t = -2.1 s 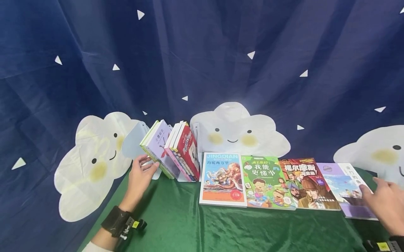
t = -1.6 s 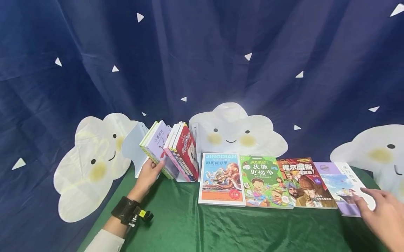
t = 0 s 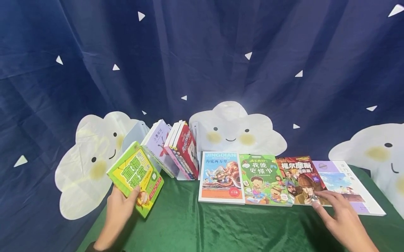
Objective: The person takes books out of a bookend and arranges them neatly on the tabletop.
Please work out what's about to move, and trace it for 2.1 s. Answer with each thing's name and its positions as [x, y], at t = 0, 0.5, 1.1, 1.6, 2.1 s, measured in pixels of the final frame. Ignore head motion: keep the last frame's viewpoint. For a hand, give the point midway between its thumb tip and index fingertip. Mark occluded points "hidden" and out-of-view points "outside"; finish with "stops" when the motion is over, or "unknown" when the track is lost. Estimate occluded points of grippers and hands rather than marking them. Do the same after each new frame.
lime green book: [136, 178] [148, 191] [209, 216] [232, 223] [249, 224]
left hand: [134, 185] [146, 199] [202, 217] [225, 224] [219, 232]
right hand: [315, 199] [295, 202] [249, 212] [247, 222] [264, 221]

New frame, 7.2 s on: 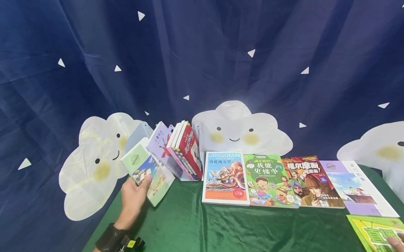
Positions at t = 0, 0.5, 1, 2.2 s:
pale green and white book: [148, 172] [136, 175] [156, 186] [236, 232]
left hand: [147, 177] [136, 183] [156, 194] [227, 242]

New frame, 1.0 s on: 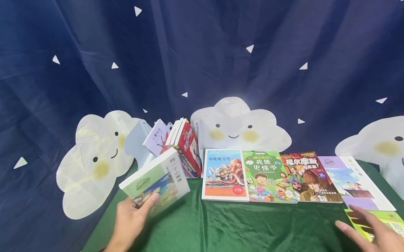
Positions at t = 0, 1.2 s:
pale green and white book: [156, 184] [236, 229]
left hand: [156, 192] [228, 238]

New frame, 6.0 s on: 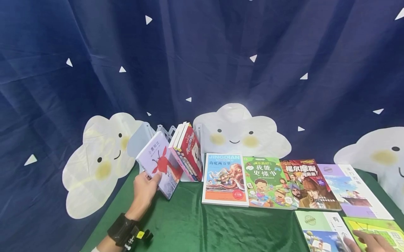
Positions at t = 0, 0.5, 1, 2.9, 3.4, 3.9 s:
lavender book with red deer: [160, 165] [154, 172] [166, 186] hidden [272, 228] [275, 232]
left hand: [159, 174] [151, 186] [161, 197] [224, 227] [205, 202] [196, 194]

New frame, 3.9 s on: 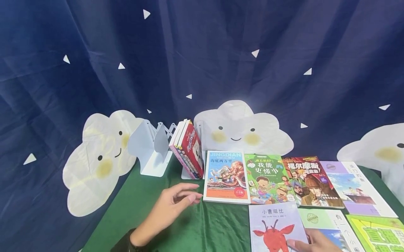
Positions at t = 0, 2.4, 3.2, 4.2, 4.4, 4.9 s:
pink and white book: [181, 152] [176, 167] [165, 182] [226, 227] [241, 238] [240, 226]
left hand: [197, 193] [176, 174] [163, 192] unknown
right hand: [289, 237] [312, 239] [299, 234] unknown

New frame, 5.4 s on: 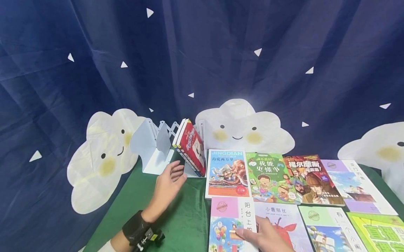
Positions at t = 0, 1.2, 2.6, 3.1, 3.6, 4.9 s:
blue Wimpy Kid book: [185, 148] [184, 148] [182, 155] [178, 164] [162, 172] [202, 212]
left hand: [182, 169] [189, 159] [183, 158] [174, 166] [157, 176] [193, 202]
right hand: [238, 226] [245, 221] [248, 220] [249, 219] [246, 216] [218, 205]

